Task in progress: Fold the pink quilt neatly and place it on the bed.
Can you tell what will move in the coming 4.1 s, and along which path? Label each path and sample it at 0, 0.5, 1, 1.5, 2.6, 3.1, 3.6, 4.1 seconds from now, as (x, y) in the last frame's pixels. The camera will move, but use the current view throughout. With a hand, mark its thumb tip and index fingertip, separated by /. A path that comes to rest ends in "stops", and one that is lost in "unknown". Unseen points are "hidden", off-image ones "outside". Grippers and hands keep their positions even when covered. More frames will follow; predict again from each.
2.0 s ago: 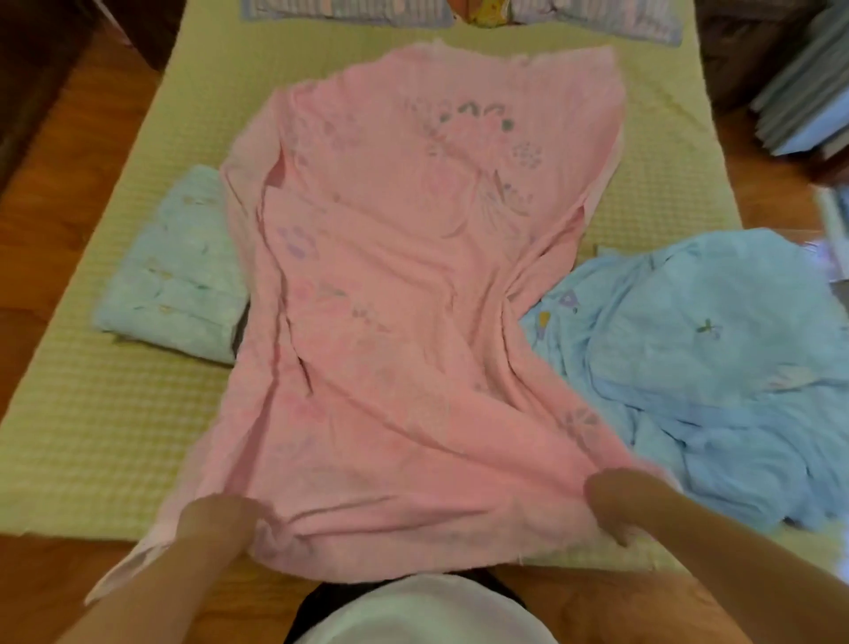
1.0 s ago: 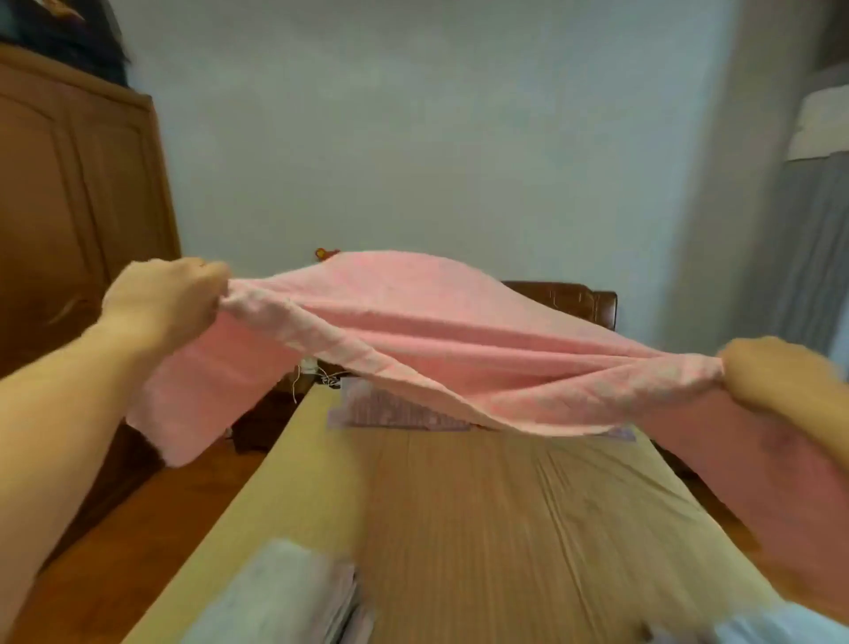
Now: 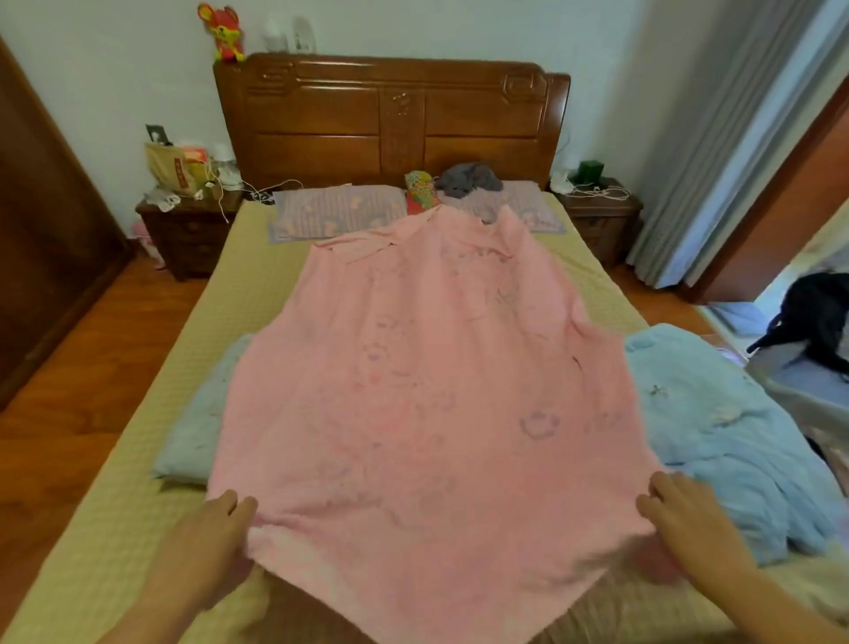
pink floral quilt: (438, 405) (438, 435) (440, 416) (442, 428) (449, 399) (445, 390) (425, 399) (428, 397)
left hand: (216, 609)/(233, 557) outside outside/(198, 631) outside (393, 579)/(384, 585) (438, 486)/(447, 510) (432, 495)/(441, 526) (415, 532)/(454, 522)
right hand: (667, 538)/(672, 542) outside (665, 592)/(658, 563) outside/(536, 632) (547, 533)/(542, 543) (465, 477)/(455, 462) (440, 500)/(427, 485) (424, 515)/(437, 456)

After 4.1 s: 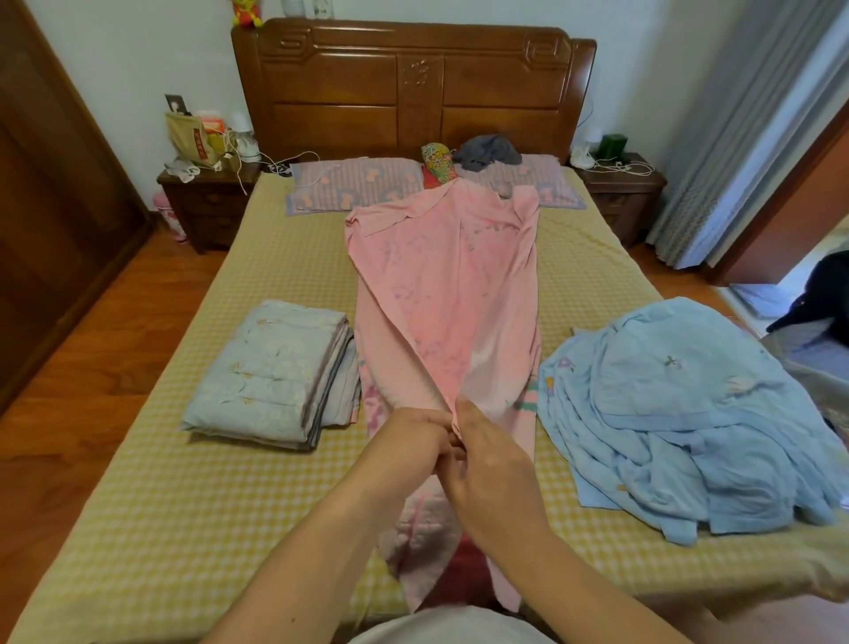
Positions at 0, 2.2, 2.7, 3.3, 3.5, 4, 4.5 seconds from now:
pink floral quilt: (448, 339) (627, 251) (550, 289) (529, 228) (546, 211) (550, 259) (613, 305)
left hand: (435, 458)/(471, 451) (519, 213)/(476, 234) (439, 254)/(434, 264) (409, 27)/(416, 42) (409, 50)/(419, 56) (422, 96)/(428, 105) (628, 262)/(617, 274)
right hand: (443, 445)/(456, 395) outside unknown

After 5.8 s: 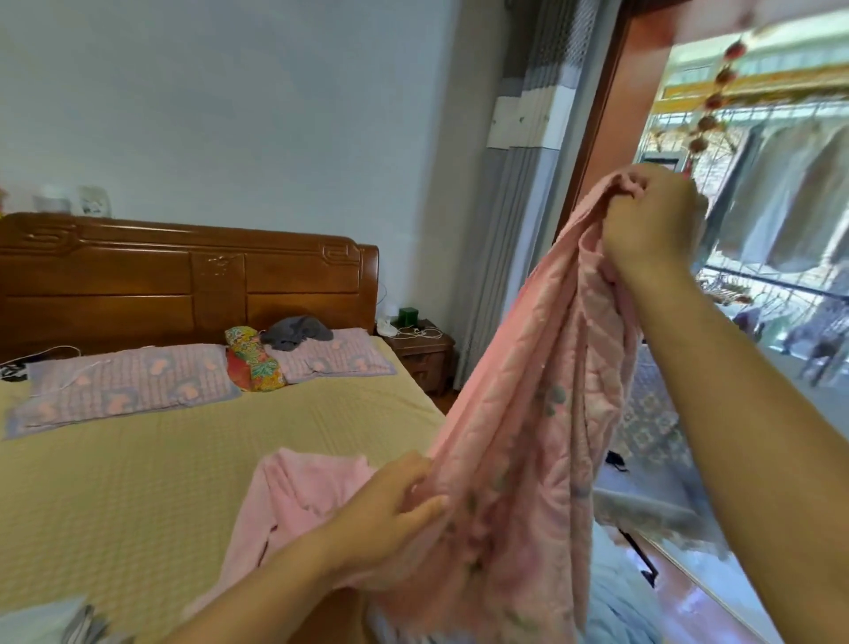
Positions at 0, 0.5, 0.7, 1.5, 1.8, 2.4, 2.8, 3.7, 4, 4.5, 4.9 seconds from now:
pink floral quilt: (511, 465) (438, 480) (362, 473) (213, 406) (217, 452) (271, 630) outside (347, 603) (351, 598) (253, 563) outside
left hand: (450, 495)/(438, 501) (284, 500)/(267, 530) (129, 370)/(135, 392) outside outside (52, 541)/(47, 577) (311, 623)/outside outside outside outside outside
right hand: (633, 192)/(599, 190) (574, 218)/(574, 213) (530, 266)/(532, 264) (441, 258)/(439, 264) (424, 301)/(435, 316) (463, 455)/(465, 458) (343, 612)/(329, 587) (419, 453)/(391, 435) (499, 391)/(476, 382) (468, 342)/(460, 345) (392, 469)/(397, 484)

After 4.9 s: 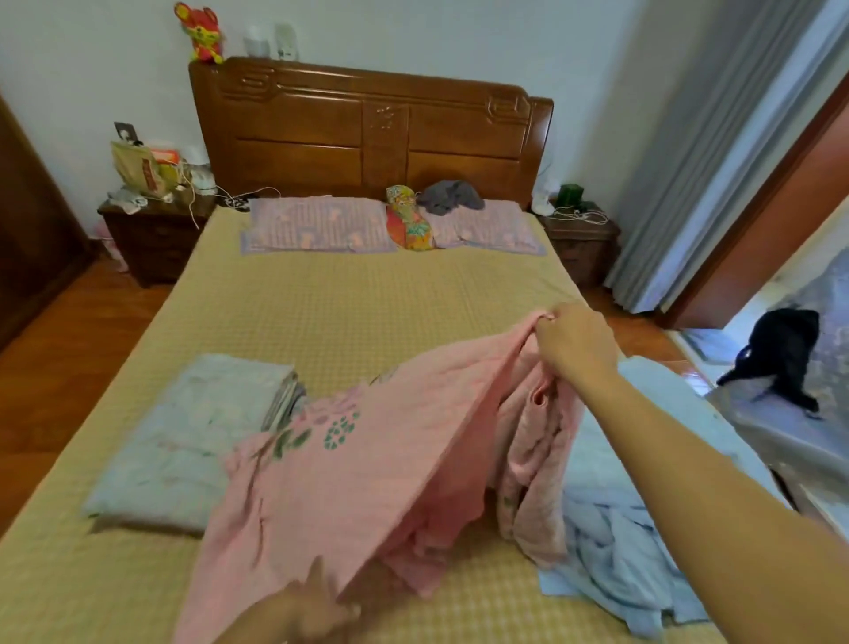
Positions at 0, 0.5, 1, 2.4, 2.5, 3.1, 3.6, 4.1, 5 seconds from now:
pink floral quilt: (391, 465) (397, 489) (464, 483) (451, 477) (452, 479) (452, 495) (467, 510) (459, 524) (511, 416)
left hand: (354, 582)/(321, 539) (495, 404)/(472, 390) (398, 487)/(406, 468) (328, 496)/(347, 478) (314, 490)/(331, 454) (295, 447)/(300, 464) (453, 459)/(466, 468) (439, 497)/(435, 474) (349, 465)/(349, 457)
right hand: (550, 320)/(552, 336) (507, 339)/(536, 355) (565, 343)/(575, 365) (586, 378)/(585, 387) (583, 389)/(581, 396) (554, 457)/(559, 460) (484, 476)/(465, 433) (494, 417)/(520, 448) (635, 247)/(646, 292)

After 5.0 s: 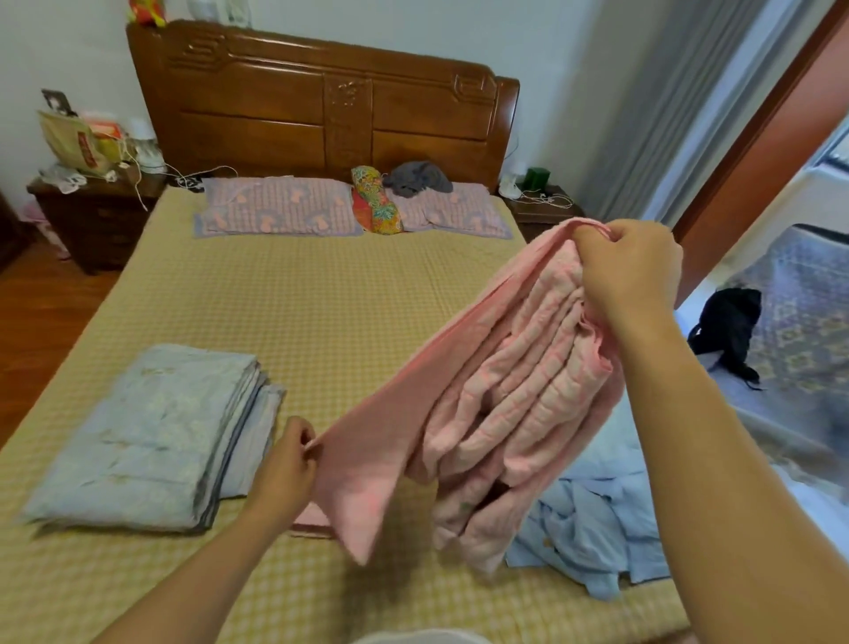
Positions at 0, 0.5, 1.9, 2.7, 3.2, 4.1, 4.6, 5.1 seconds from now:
pink floral quilt: (471, 398) (415, 489) (412, 546) (435, 499) (440, 502) (430, 511) (431, 499) (384, 134)
left hand: (310, 455)/(310, 447) (158, 557)/(178, 537) outside (203, 512)/(204, 532) (230, 526)/(229, 529) (174, 558)/(195, 532) (220, 458)/(236, 451) outside
right hand: (588, 225)/(598, 270) (509, 482)/(536, 492) (529, 578)/(548, 591) (571, 512)/(584, 519) (581, 553)/(589, 560) (563, 583)/(570, 598) (543, 462)/(563, 474) (556, 100)/(561, 118)

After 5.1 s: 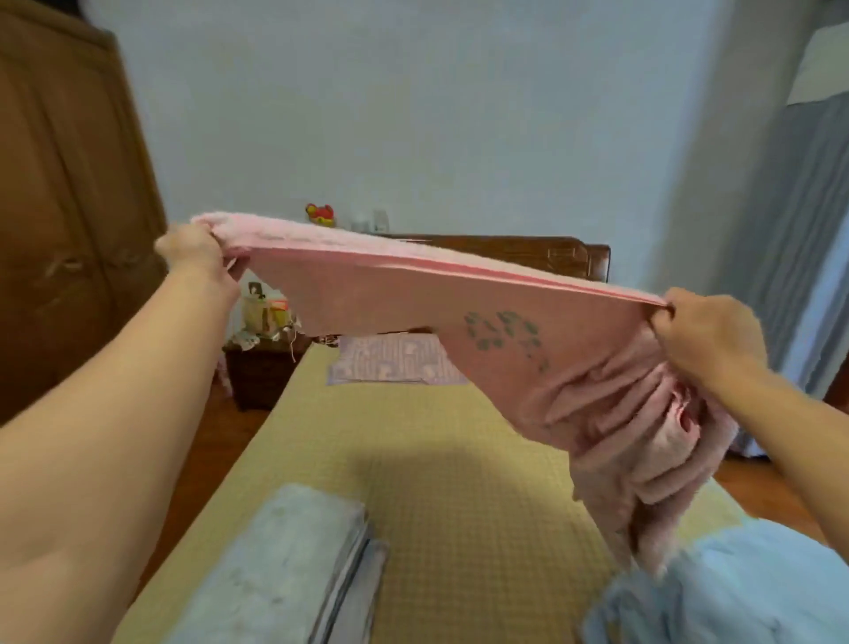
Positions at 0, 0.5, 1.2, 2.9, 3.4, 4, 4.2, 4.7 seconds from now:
pink floral quilt: (517, 339) (358, 616) outside outside (308, 628) outside outside outside
left hand: (190, 236)/(212, 216) outside outside outside outside outside outside outside
right hand: (664, 304)/(672, 315) outside outside (456, 607)/(489, 608) outside outside outside outside

